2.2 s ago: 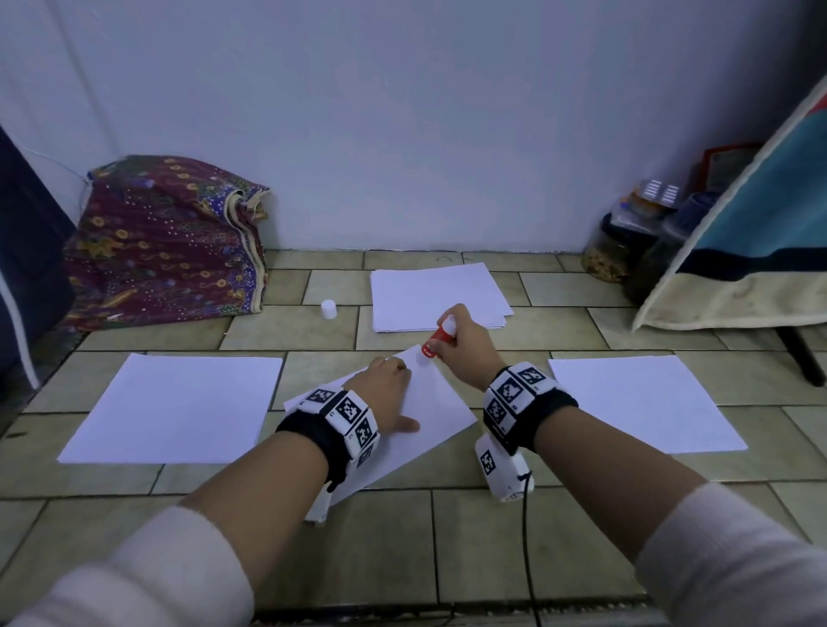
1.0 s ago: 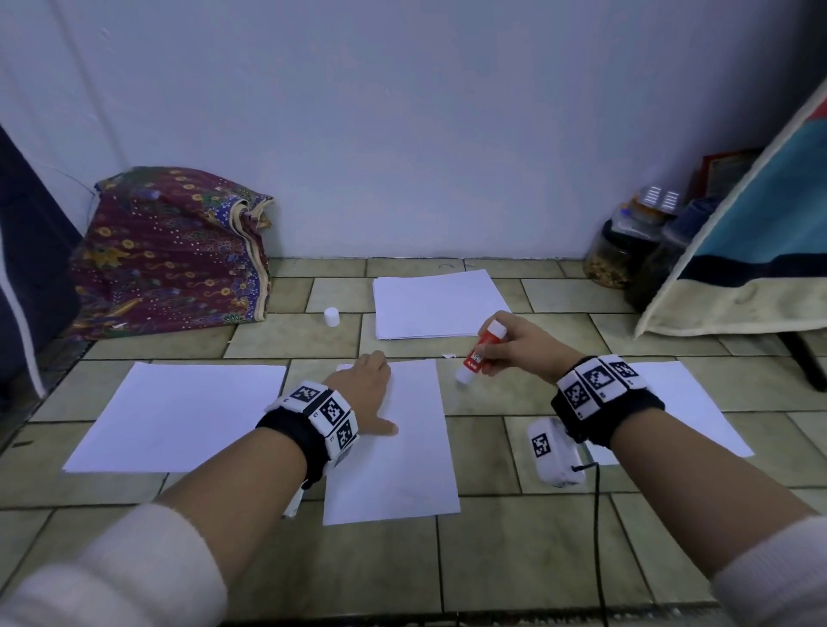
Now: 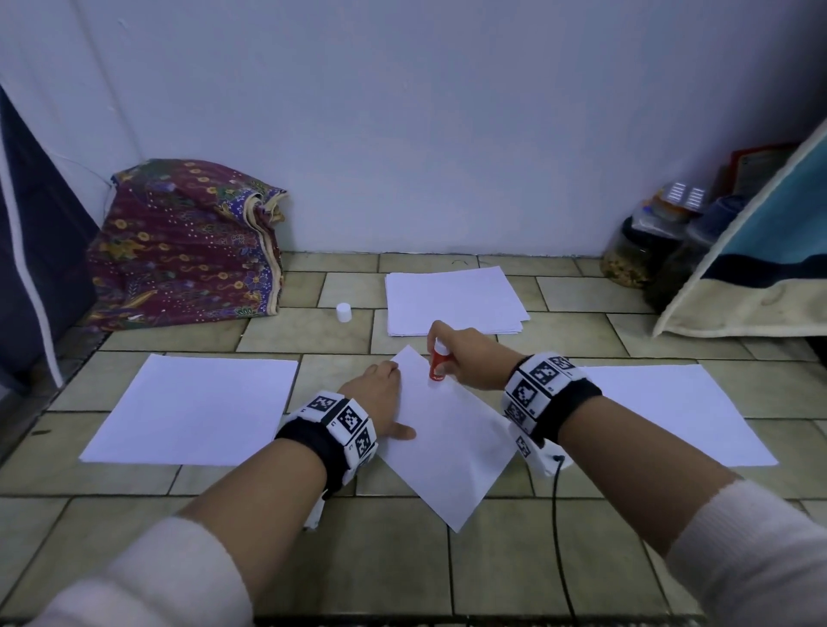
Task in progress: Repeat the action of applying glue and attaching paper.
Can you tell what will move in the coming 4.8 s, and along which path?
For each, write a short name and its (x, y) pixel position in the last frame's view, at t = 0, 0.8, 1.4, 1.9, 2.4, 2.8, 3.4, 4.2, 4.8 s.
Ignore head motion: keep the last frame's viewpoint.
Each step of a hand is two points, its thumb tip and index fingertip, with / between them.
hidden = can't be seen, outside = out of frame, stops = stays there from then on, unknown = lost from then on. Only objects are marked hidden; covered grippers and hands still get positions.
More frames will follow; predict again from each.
red and white glue stick: (439, 359) (531, 367) (417, 318) (362, 321) stops
white paper sheet: (429, 433) (436, 434) (428, 414) (416, 412) stops
white paper sheet: (672, 411) (672, 411) (672, 411) (672, 411) (672, 411) (672, 411) (678, 412) (503, 420) (475, 408)
left hand: (417, 429)/(395, 366) (385, 412)/(391, 366) (389, 448)/(370, 372) (387, 436)/(366, 365) (391, 448)/(368, 367) (382, 461)/(365, 367) (391, 463)/(367, 368) (389, 456)/(364, 371) (390, 455)/(364, 371)
right hand: (440, 364)/(432, 347) (526, 373)/(537, 357) (411, 326)/(415, 309) (363, 326)/(364, 314) (375, 316)/(393, 296) (534, 402)/(553, 364) (601, 444)/(612, 392) (416, 401)/(426, 397) (387, 389)/(406, 376)

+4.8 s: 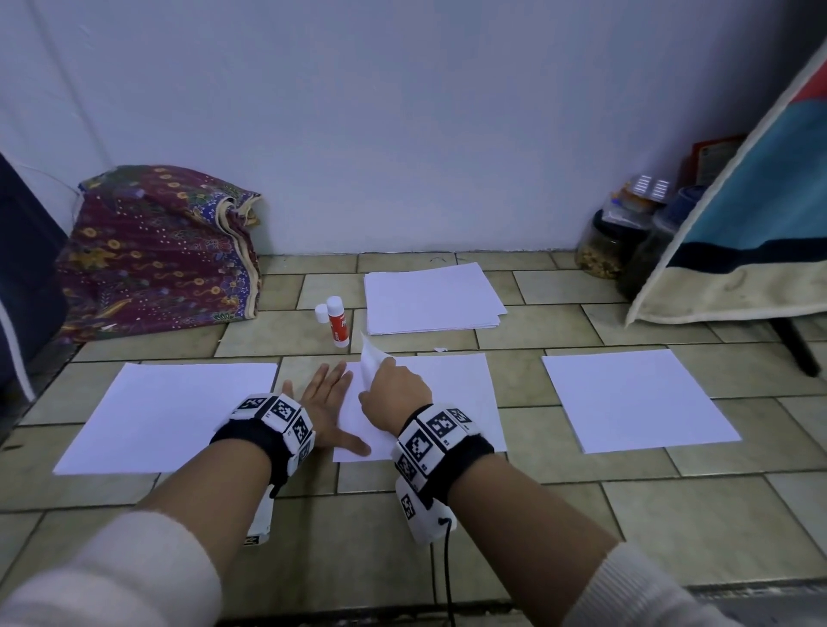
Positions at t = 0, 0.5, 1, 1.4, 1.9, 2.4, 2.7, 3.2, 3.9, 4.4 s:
left hand: (372, 452)/(344, 371) (368, 449)/(344, 371) (368, 450)/(344, 371) (372, 453)/(344, 370) (373, 452)/(344, 370) (373, 454)/(342, 368) (368, 452)/(336, 366) (367, 451)/(333, 366) (351, 475)/(330, 365) (365, 446)/(339, 364)
right hand: (366, 387)/(386, 373) (364, 387)/(382, 377) (365, 388)/(386, 374) (365, 391)/(384, 378) (365, 397)/(382, 385) (361, 403)/(374, 385) (356, 408)/(375, 395) (363, 409)/(377, 394) (345, 407)/(375, 395) (387, 422)/(377, 388)

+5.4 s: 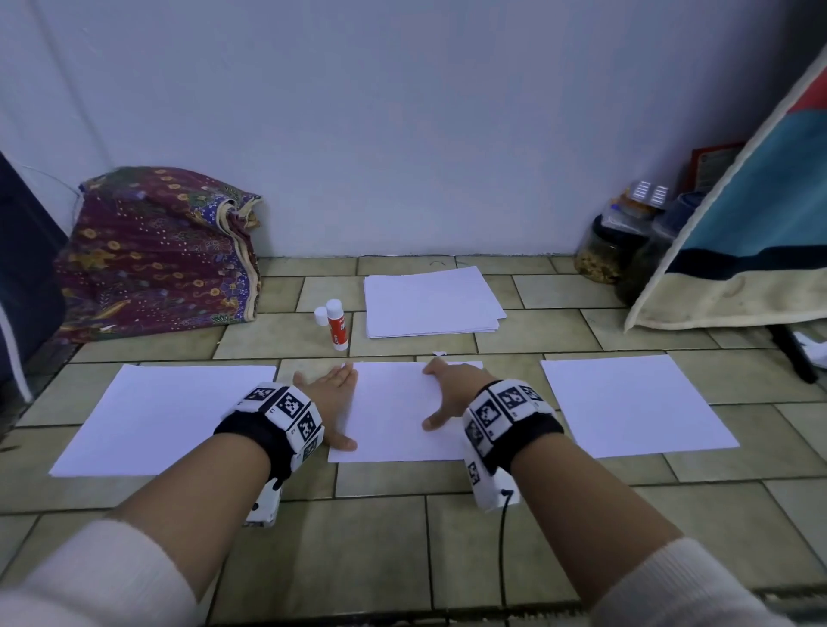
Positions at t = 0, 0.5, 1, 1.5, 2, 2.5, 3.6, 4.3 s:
white paper sheet: (407, 411) (409, 424) (420, 465) (432, 463) (425, 457) (428, 434) (434, 462) (447, 454)
left hand: (355, 446)/(350, 368) (380, 417)/(348, 382) (405, 440)/(393, 407) (400, 450)/(377, 376) (388, 427)/(372, 393) (396, 468)/(369, 383) (408, 443)/(388, 411) (401, 425)/(370, 409)
right hand: (422, 426)/(428, 367) (469, 389)/(472, 377) (398, 420)/(405, 399) (415, 423)/(432, 379) (438, 410)/(438, 392) (402, 431)/(406, 384) (399, 435)/(396, 394) (441, 427)/(449, 376)

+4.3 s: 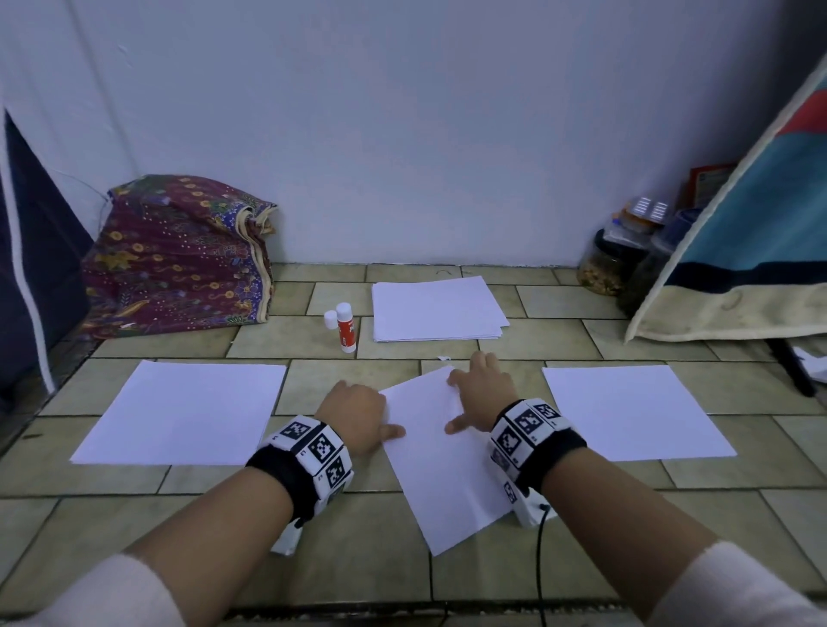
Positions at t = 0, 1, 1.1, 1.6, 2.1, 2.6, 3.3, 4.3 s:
white paper sheet: (448, 455) (428, 422) (428, 421) (428, 418) (456, 342) (436, 301) stops
left hand: (405, 425)/(376, 409) (369, 460)/(368, 374) (372, 464)/(366, 375) (384, 461)/(369, 376) (393, 452)/(357, 370) (377, 456)/(349, 371) (375, 455)/(350, 372) (261, 435)/(229, 381)
right hand: (443, 428)/(452, 380) (476, 465)/(492, 364) (476, 465)/(492, 359) (477, 410)/(484, 367) (514, 341)/(498, 324) (487, 300)/(469, 290) (453, 337)/(485, 317) (492, 474)/(509, 368)

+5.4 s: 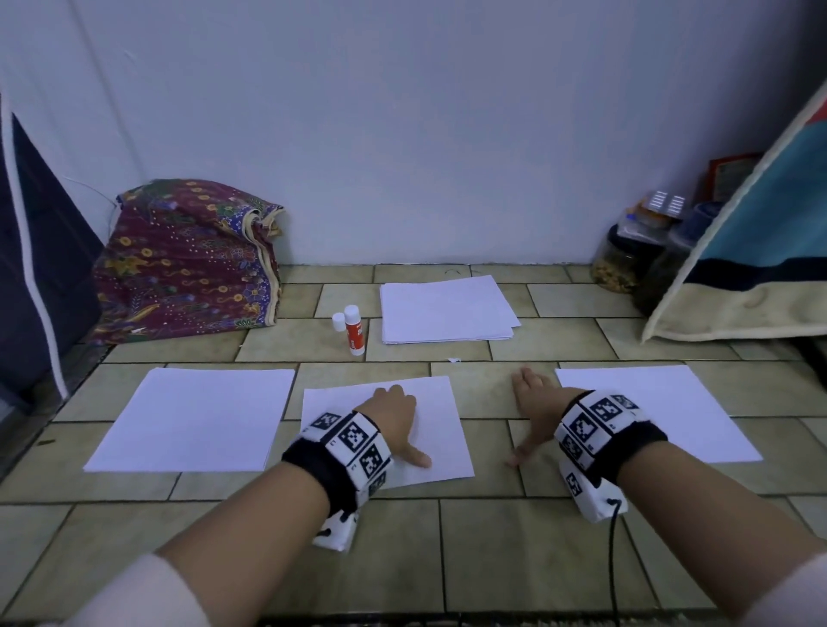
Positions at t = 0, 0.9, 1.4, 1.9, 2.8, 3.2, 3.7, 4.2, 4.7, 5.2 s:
red and white glue stick: (355, 331) (370, 329) (450, 331) (437, 353) (502, 381) (467, 359) (421, 352) (442, 340) (443, 392) (483, 425)
white paper sheet: (388, 433) (387, 435) (392, 434) (396, 434) (392, 448) (414, 447) stops
left hand: (428, 462)/(405, 410) (399, 466)/(395, 394) (417, 458)/(411, 380) (422, 455)/(418, 378) (396, 434)/(397, 385) (418, 434)/(401, 388) (419, 431)/(406, 370) (417, 436)/(406, 377) (415, 436)/(406, 375) (402, 445)/(401, 384)
right hand: (503, 458)/(521, 373) (367, 316)/(374, 319) (440, 348)/(440, 324) (429, 364)/(431, 348) (489, 372)/(496, 379) (464, 345)/(472, 351) (423, 353)/(422, 348) (436, 340)/(441, 337) (442, 397)/(439, 388) (470, 421)/(478, 417)

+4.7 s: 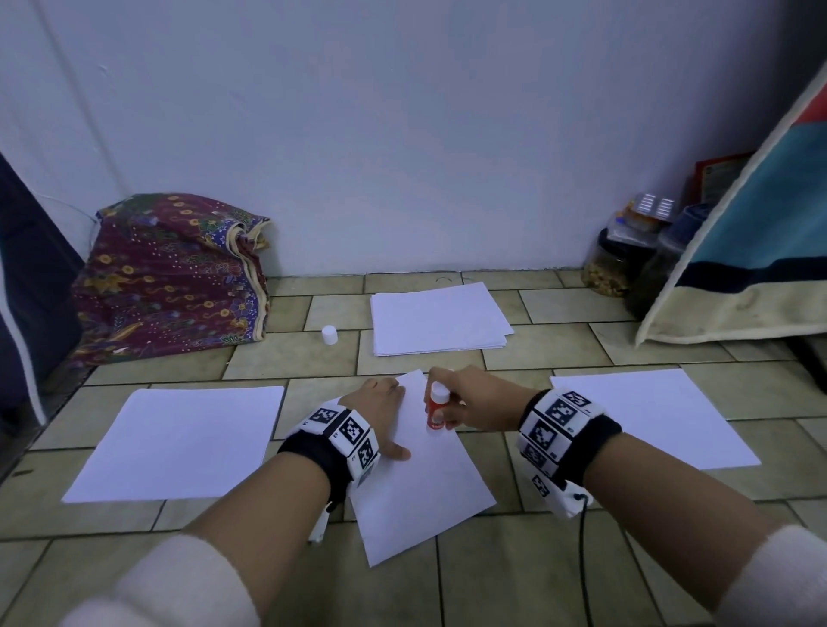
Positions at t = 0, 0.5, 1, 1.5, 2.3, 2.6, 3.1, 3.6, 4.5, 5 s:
red and white glue stick: (437, 406) (478, 439) (480, 366) (433, 364) (483, 398) (477, 371) (413, 365) (457, 406) (491, 351) (379, 346)
white paper sheet: (407, 463) (409, 466) (395, 454) (396, 456) (402, 468) (418, 470) (422, 466) (426, 461) (426, 453) (426, 442)
left hand: (410, 451)/(399, 388) (396, 461)/(394, 398) (411, 448)/(405, 403) (415, 442)/(422, 397) (412, 452)/(418, 399) (425, 450)/(416, 402) (421, 456)/(394, 404) (417, 451)/(396, 399) (389, 463)/(365, 411) (389, 447)/(364, 392)
right hand: (435, 412)/(432, 402) (465, 435)/(473, 431) (476, 351)/(482, 357) (427, 372)/(430, 360) (475, 397)/(482, 392) (473, 362)/(480, 363) (411, 368)/(413, 358) (460, 412)/(455, 405) (500, 352)/(503, 348) (372, 348)/(377, 345)

